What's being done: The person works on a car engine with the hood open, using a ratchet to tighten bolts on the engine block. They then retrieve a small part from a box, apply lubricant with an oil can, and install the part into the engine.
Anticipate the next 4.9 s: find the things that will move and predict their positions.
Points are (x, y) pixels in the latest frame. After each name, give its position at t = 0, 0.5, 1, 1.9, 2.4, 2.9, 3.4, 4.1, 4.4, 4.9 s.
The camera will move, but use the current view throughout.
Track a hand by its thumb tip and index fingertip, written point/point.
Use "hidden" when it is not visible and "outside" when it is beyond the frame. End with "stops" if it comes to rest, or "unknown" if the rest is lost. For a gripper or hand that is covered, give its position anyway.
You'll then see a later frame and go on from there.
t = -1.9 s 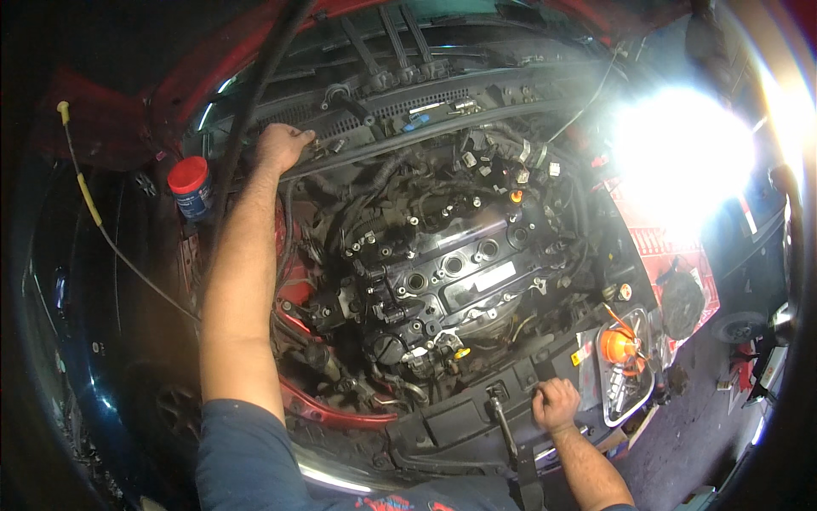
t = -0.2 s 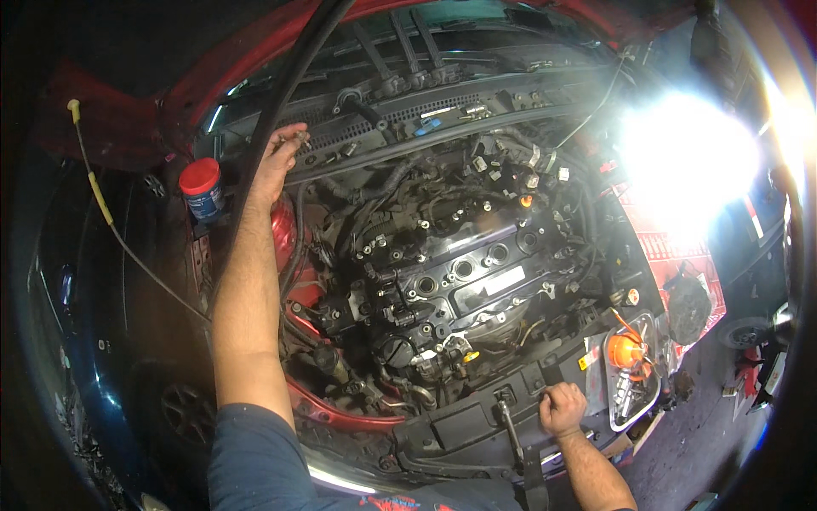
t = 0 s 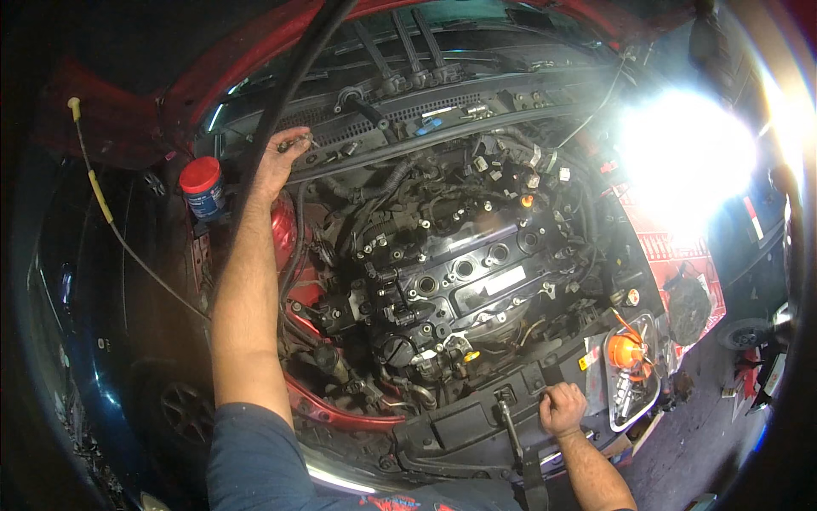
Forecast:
handful of metal bolts: (294, 143) (298, 149) (295, 149) (328, 155) (326, 151) (323, 148) (307, 135) (408, 389) (469, 472) (479, 501)
left hand: (307, 141)/(307, 130) (314, 149)/(312, 139) (314, 148)/(309, 141) (328, 161)/(329, 153) (325, 160)/(321, 154) (325, 144)/(322, 140) (323, 134)/(319, 130) (410, 362)/(424, 356) (476, 475)/(484, 462) (511, 494)/(516, 480)
right hand: (547, 398)/(548, 394) (547, 398)/(549, 394) (547, 398)/(549, 394) (547, 399)/(549, 394) (547, 398)/(548, 394) (547, 398)/(548, 394) (547, 397)/(548, 395) (544, 392)/(546, 391) (540, 389)/(543, 387) (528, 498)/(518, 490)

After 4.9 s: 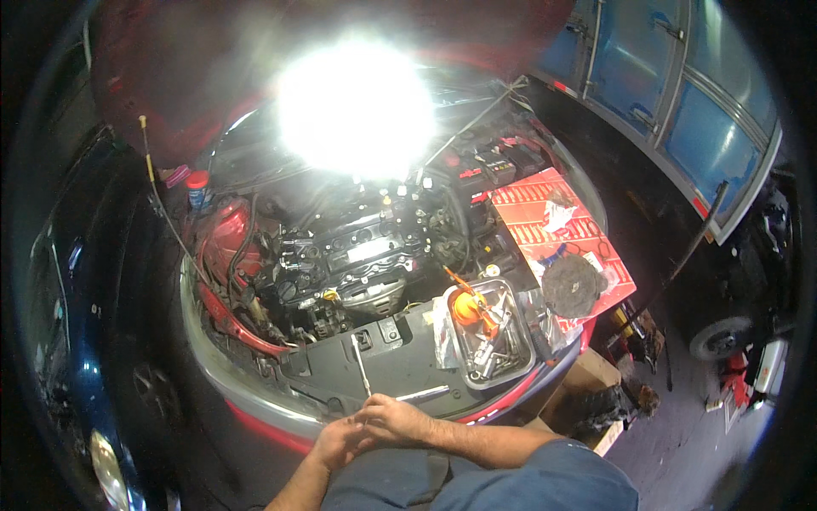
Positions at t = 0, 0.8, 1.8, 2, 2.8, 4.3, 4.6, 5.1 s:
handful of metal bolts: (336, 432) (355, 487) hidden hidden hidden hidden hidden hidden
left hand: (359, 425)/(368, 417) (341, 471)/(356, 471) unknown
right hand: (370, 429)/(359, 416) (362, 473)/(361, 465) unknown

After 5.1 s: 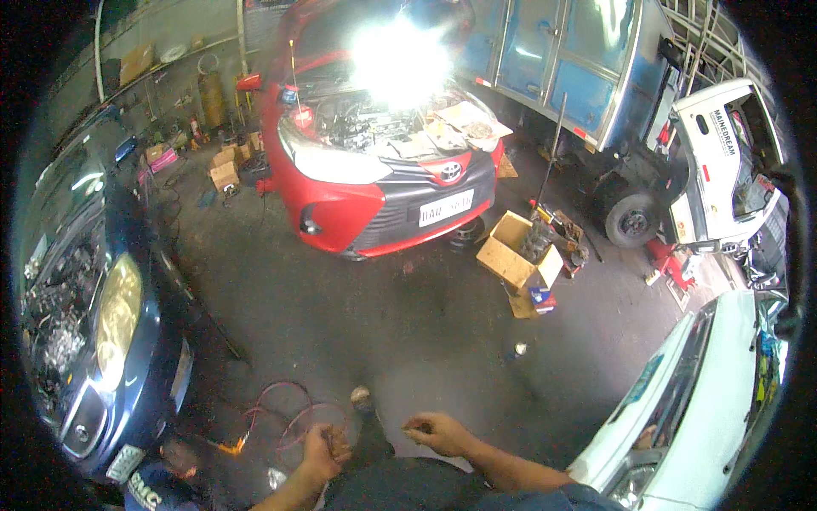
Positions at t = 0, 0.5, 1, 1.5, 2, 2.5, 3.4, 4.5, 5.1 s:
handful of metal bolts: (332, 442) (379, 254) hidden hidden hidden (351, 147) (333, 139) hidden hidden
left hand: (329, 424)/(331, 435) (384, 245)/(388, 250) (356, 173)/(357, 180) (352, 142)/(351, 147) (355, 140)/(355, 146) (357, 141)/(356, 147) (341, 135)/(339, 143) (338, 158)/(336, 157) (336, 160)/(334, 158)
right hand: (409, 433)/(407, 428) (424, 282)/(425, 283) (403, 180)/(401, 184) (376, 164)/(378, 161) (351, 99)/(350, 96) (324, 102)/(320, 104) (388, 146)/(388, 150) (359, 129)/(358, 130) (353, 124)/(353, 125)

